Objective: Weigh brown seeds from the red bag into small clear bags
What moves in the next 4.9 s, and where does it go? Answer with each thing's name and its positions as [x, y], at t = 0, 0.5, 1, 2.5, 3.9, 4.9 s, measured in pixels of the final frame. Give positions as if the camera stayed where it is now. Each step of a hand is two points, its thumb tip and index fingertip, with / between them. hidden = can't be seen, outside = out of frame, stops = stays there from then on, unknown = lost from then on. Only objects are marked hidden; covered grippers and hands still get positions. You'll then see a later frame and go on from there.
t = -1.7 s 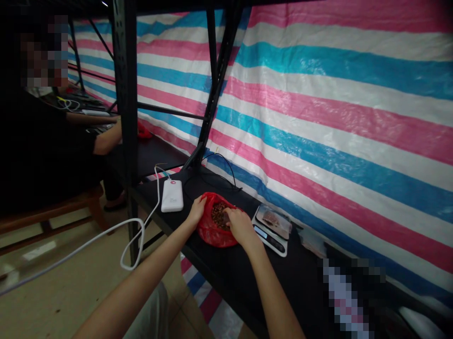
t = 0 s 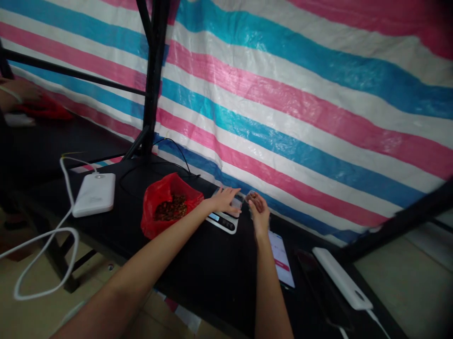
small clear plastic scoop cup: [251, 200] [250, 200] [247, 196] [255, 207] [252, 213] [249, 213]
left hand: [241, 213]/[242, 190] [237, 217]/[239, 203] [240, 200]/[240, 194] [238, 199]/[235, 183] [227, 187]/[229, 188] [226, 188]/[229, 189]
right hand: [250, 201]/[255, 193] [249, 201]/[253, 194] [248, 199]/[252, 193] [255, 204]/[258, 203] [248, 213]/[254, 206] [241, 208]/[239, 207]

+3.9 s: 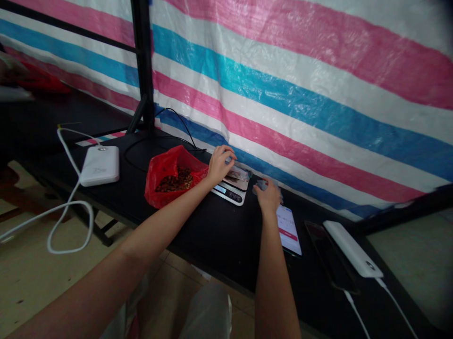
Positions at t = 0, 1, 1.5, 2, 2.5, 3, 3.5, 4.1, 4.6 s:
left hand: [233, 158]/[236, 159] [233, 160]/[236, 161] [233, 159]/[236, 160] [235, 161]/[237, 161] [247, 196]/[255, 202] [245, 216]/[254, 226] [221, 160]/[227, 163] [233, 156]/[239, 156] [239, 164]/[239, 165]
right hand: [256, 186]/[263, 179] [249, 181]/[247, 181] [263, 177]/[262, 176] [257, 176]/[256, 176] unknown

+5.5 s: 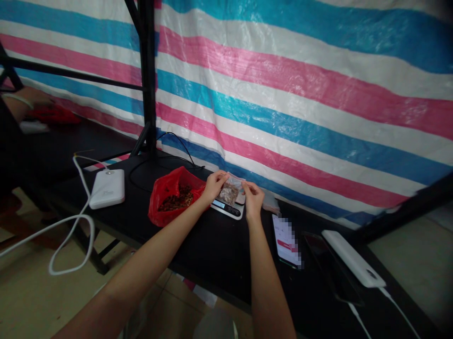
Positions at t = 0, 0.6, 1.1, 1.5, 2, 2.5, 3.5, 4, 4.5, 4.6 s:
small clear zip bag: [231, 191] [232, 191] [230, 195] [231, 197] [230, 199] [231, 199] [207, 172] [199, 173] stops
small clear zip bag: hidden hidden hidden hidden hidden hidden hidden [269, 198] [262, 185] [244, 183]
left hand: [230, 176]/[229, 178] [231, 177]/[231, 179] [233, 179]/[231, 182] [235, 182]/[233, 184] [235, 183]/[234, 185] [236, 185]/[236, 188] [201, 165]/[204, 167] [206, 175]/[209, 168] [229, 182]/[234, 181] [236, 188]/[239, 187]
right hand: [244, 182]/[242, 183] [242, 182]/[240, 184] [238, 185]/[237, 184] [239, 186]/[237, 188] [236, 185]/[234, 186] [239, 185]/[237, 187] [264, 195]/[263, 187] [267, 204]/[264, 204] [262, 187]/[266, 185] [250, 185]/[255, 183]

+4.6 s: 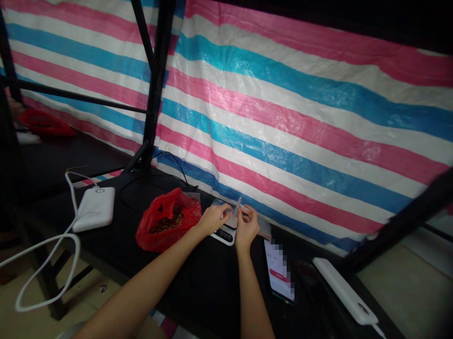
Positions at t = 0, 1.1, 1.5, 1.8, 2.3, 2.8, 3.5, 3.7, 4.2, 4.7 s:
small clear zip bag: [237, 206] [229, 203] [222, 203] [223, 205] [223, 202] [227, 207] [229, 214] [228, 212] [225, 210] [228, 210]
left hand: [230, 212]/[232, 210] [227, 213]/[225, 215] [227, 213]/[226, 215] [224, 215]/[222, 218] [225, 214]/[221, 216] [221, 210]/[217, 216] [233, 225]/[236, 204] [233, 223]/[234, 201] [229, 218]/[231, 199] [231, 216]/[232, 196]
right hand: [243, 209]/[247, 207] [231, 210]/[236, 210] [229, 210]/[224, 210] [232, 212]/[228, 214] [228, 211]/[227, 213] [233, 209]/[232, 212] [233, 210]/[232, 210] [233, 209]/[231, 209] [228, 209]/[227, 212] [252, 220]/[251, 210]

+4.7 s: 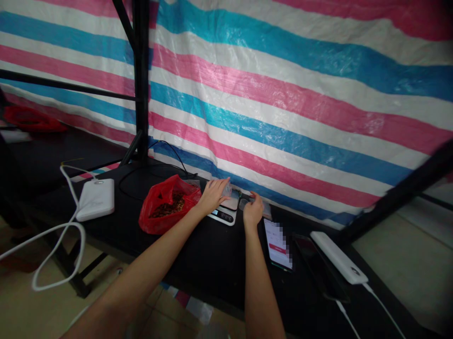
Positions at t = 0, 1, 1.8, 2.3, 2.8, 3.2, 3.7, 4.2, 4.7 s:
left hand: [231, 199]/[230, 179] [217, 196]/[214, 191] [228, 205]/[228, 185] [234, 208]/[234, 191] [234, 204]/[233, 190] [232, 200]/[232, 177] [225, 200]/[226, 184] [221, 201]/[223, 187] [220, 198]/[223, 185]
right hand: [251, 201]/[250, 192] [242, 202]/[246, 196] [243, 205]/[253, 197] [230, 197]/[230, 198] [232, 194]/[230, 193] [232, 195]/[231, 193] [234, 197]/[234, 197] stops

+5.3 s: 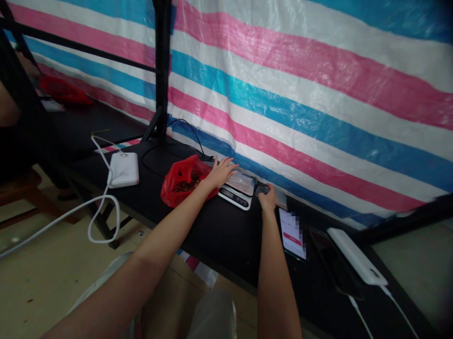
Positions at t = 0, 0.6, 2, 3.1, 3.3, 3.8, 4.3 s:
small clear plastic scoop cup: [262, 190] [239, 175] [189, 182] [244, 173] [263, 180] [260, 179] [258, 175]
small clear zip bag: [241, 180] [231, 178] [231, 178] [231, 178] [245, 181] [247, 181] [247, 177]
left hand: [236, 172]/[239, 167] [185, 179]/[189, 158] [173, 161]/[175, 166] [196, 152]/[197, 143] [246, 186]/[250, 171] [249, 186]/[252, 172] [254, 182]/[257, 174]
right hand: [261, 194]/[268, 185] [237, 176]/[244, 167] [189, 185]/[186, 175] [245, 175]/[248, 169] [264, 180]/[266, 175] [264, 180]/[265, 178] [259, 178]/[266, 169]

